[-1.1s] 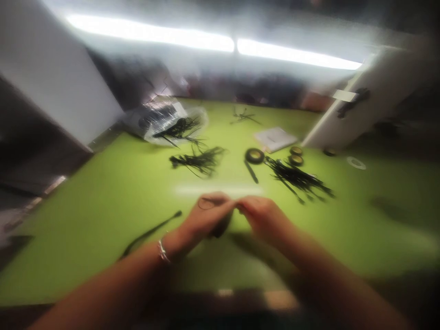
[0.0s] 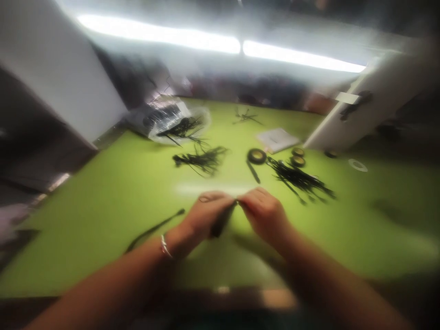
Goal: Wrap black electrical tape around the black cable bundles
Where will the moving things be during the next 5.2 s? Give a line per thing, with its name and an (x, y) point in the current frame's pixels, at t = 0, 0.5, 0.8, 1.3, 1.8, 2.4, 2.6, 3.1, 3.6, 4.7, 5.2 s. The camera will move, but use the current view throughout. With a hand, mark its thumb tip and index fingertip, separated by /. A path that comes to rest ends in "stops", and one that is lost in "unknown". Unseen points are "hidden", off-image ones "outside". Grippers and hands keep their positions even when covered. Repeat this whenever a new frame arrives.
left hand: (237, 199)/(231, 208) (243, 205)/(238, 210) (239, 205)/(238, 208) (238, 201)/(236, 206) (239, 207)/(239, 209) (237, 199)/(229, 212) (238, 200)/(230, 210) (244, 207)/(238, 206) (238, 199)/(236, 208) (240, 202)/(237, 216) (239, 202)/(239, 209)
right hand: (244, 202)/(237, 204) (244, 204)/(241, 209) (251, 200)/(243, 204) (240, 208)/(232, 202) (245, 202)/(243, 206) (250, 202)/(245, 210) (244, 203)/(242, 211) (243, 204)/(241, 207) (250, 201)/(243, 202) (251, 199)/(243, 200) (247, 203)/(239, 202)

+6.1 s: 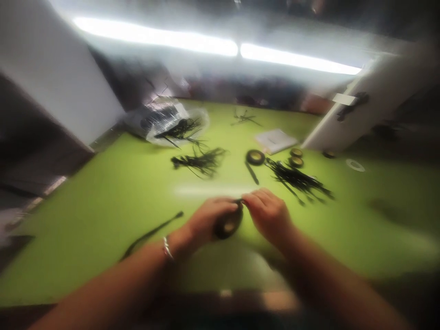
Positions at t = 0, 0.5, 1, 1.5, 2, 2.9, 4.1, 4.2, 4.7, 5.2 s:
black electrical tape roll: (228, 223) (223, 224) (222, 223) (222, 222) (229, 220) (217, 230) (223, 229) (223, 229) (227, 237) hidden
thin black cable bundle: (241, 201) (237, 202) (237, 205) (242, 198) (240, 201) (234, 205) (237, 204) (236, 204) (249, 238) hidden
left hand: (238, 207)/(240, 208) (235, 200)/(231, 210) (240, 205)/(235, 208) (236, 204)/(239, 207) (238, 204)/(240, 206) (237, 201)/(231, 213) (239, 212)/(237, 209) (236, 209)/(236, 214) (240, 236)/(247, 245) (247, 250)/(239, 265)
right hand: (249, 200)/(241, 203) (244, 205)/(239, 201) (241, 208)/(239, 216) (247, 199)/(245, 201) (246, 202)/(245, 210) (243, 205)/(239, 211) (240, 207)/(245, 217) (240, 207)/(246, 217) (253, 243)/(266, 253) (325, 326)/outside

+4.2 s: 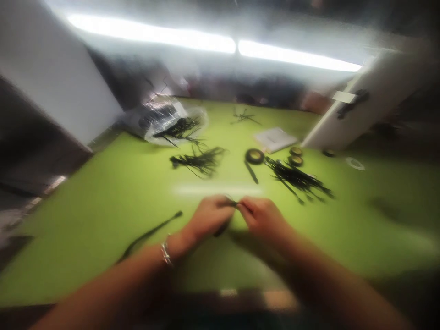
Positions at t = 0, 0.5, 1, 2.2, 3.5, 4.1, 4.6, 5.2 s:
black electrical tape roll: (222, 228) (226, 236) hidden (226, 241) (227, 219) (216, 207) (217, 210) (220, 216)
thin black cable bundle: (236, 204) (249, 237) hidden hidden hidden hidden hidden hidden
left hand: (235, 209)/(236, 214) (239, 235)/(246, 244) (247, 249)/(238, 264) (245, 222)/(243, 231) (237, 201)/(232, 198) (220, 187)/(225, 191) (221, 188)/(225, 192) (233, 194)/(234, 198)
right hand: (240, 206)/(245, 217) (252, 242)/(266, 252) (324, 325)/outside (288, 186)/(286, 196) (230, 192)/(236, 198) (220, 172)/(224, 180) (217, 173)/(221, 176) (238, 190)/(241, 194)

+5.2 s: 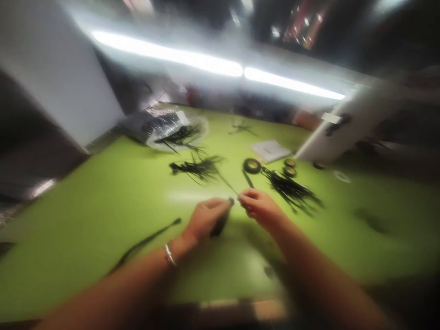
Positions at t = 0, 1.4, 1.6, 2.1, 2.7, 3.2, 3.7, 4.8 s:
thin black cable bundle: (228, 184) (215, 201) (216, 200) (217, 202) (216, 199) (217, 198) stops
left hand: (234, 202)/(234, 206) (232, 203)/(233, 204) (233, 205)/(232, 206) (235, 205)/(235, 206) (229, 200)/(230, 211) (234, 201)/(233, 209) (233, 204)/(233, 210) (233, 208)/(232, 215)
right hand: (238, 197)/(241, 202) (237, 207)/(236, 212) (237, 206)/(235, 211) (238, 206)/(240, 213) (239, 205)/(234, 206) (239, 205)/(233, 204) (235, 207)/(229, 207) (239, 209)/(236, 213)

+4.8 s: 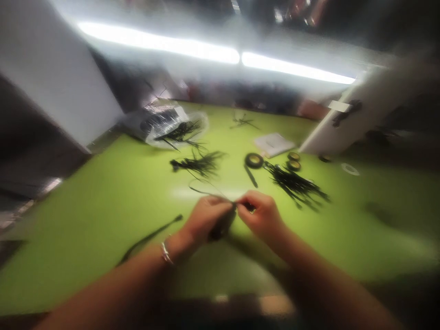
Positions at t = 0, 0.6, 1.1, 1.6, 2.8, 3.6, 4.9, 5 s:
left hand: (234, 205)/(233, 211) (234, 199)/(235, 206) (237, 214)/(241, 214) (234, 199)/(234, 205) (241, 208)/(240, 207) (233, 197)/(232, 208) stops
right hand: (240, 205)/(237, 210) (239, 202)/(236, 208) (245, 200)/(239, 203) (242, 203)/(232, 200) (242, 199)/(237, 203) (238, 204)/(234, 206) (241, 201)/(236, 202) (239, 201)/(236, 206)

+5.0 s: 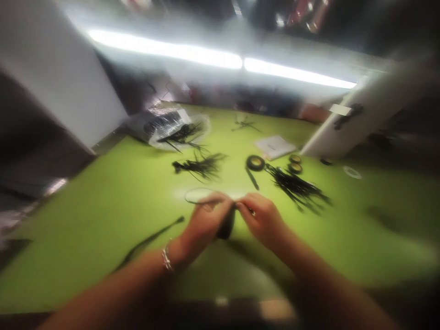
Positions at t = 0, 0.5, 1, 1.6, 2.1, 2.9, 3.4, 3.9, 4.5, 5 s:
thin black cable bundle: (224, 201) (228, 201) (229, 200) (228, 201) (231, 205) (232, 202) (233, 204) (233, 202) (230, 206) (235, 206)
left hand: (234, 200)/(235, 206) (237, 208)/(238, 211) (231, 202)/(230, 209) (234, 200)/(231, 208) (243, 209)/(237, 205) (235, 201)/(237, 205) (240, 206)/(238, 205) (234, 206)/(231, 212) (237, 204)/(233, 214) (240, 211)/(241, 210)

